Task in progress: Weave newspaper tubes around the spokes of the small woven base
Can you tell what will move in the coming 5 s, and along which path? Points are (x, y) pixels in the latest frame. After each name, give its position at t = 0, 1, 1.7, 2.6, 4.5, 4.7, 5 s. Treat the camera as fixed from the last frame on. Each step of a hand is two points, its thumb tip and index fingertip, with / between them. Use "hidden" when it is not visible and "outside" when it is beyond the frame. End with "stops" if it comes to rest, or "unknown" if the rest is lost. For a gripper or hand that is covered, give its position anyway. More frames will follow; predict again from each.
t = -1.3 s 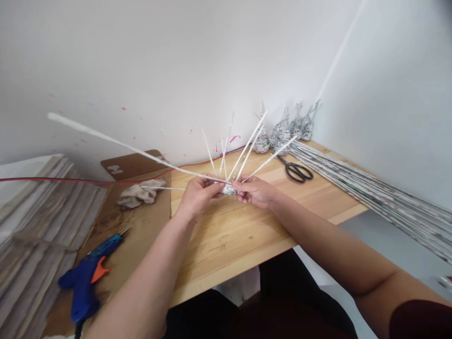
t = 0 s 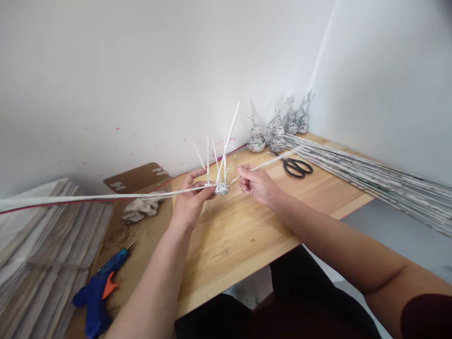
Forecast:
left hand: (219, 186)/(207, 172) (223, 191)/(218, 182) (225, 186)/(221, 189) (226, 192)/(224, 183) unknown
right hand: (236, 169)/(240, 172) (221, 194)/(229, 197) (222, 191)/(235, 195) (224, 190)/(236, 194) (210, 192)/(220, 193) (211, 188)/(221, 192) (214, 187)/(225, 189)

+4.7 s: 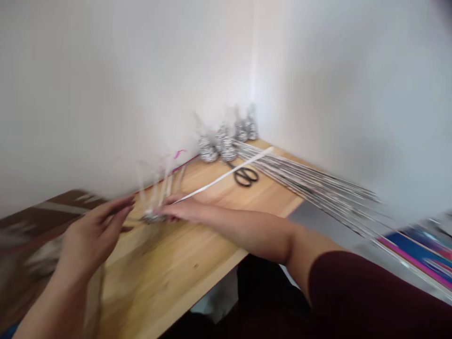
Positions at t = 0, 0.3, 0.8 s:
small woven newspaper base with spokes: (153, 217) (149, 222) (149, 227)
left hand: (125, 210)/(124, 200) outside outside
right hand: (146, 216)/(160, 217) (145, 215)/(164, 213) (149, 225)/(163, 222)

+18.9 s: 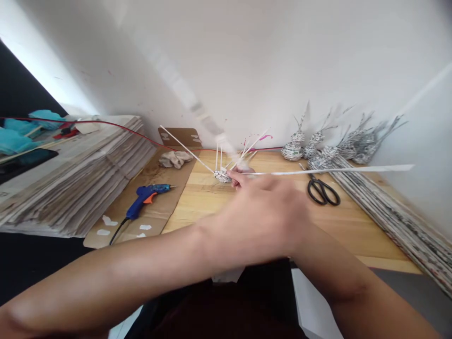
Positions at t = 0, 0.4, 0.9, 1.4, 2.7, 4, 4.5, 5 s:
small woven newspaper base with spokes: (222, 176) (217, 179) (220, 184) (221, 181) (222, 181) (226, 183) stops
long rolled newspaper tube: hidden (192, 191) (186, 216) (184, 237) (190, 235) (193, 231) stops
right hand: (225, 172)/(232, 178) (220, 176)/(228, 182) (218, 182)/(227, 186) (225, 177)/(225, 177) (231, 166)/(229, 169) (227, 164)/(231, 176) (228, 165)/(232, 176) (223, 178)/(231, 182)

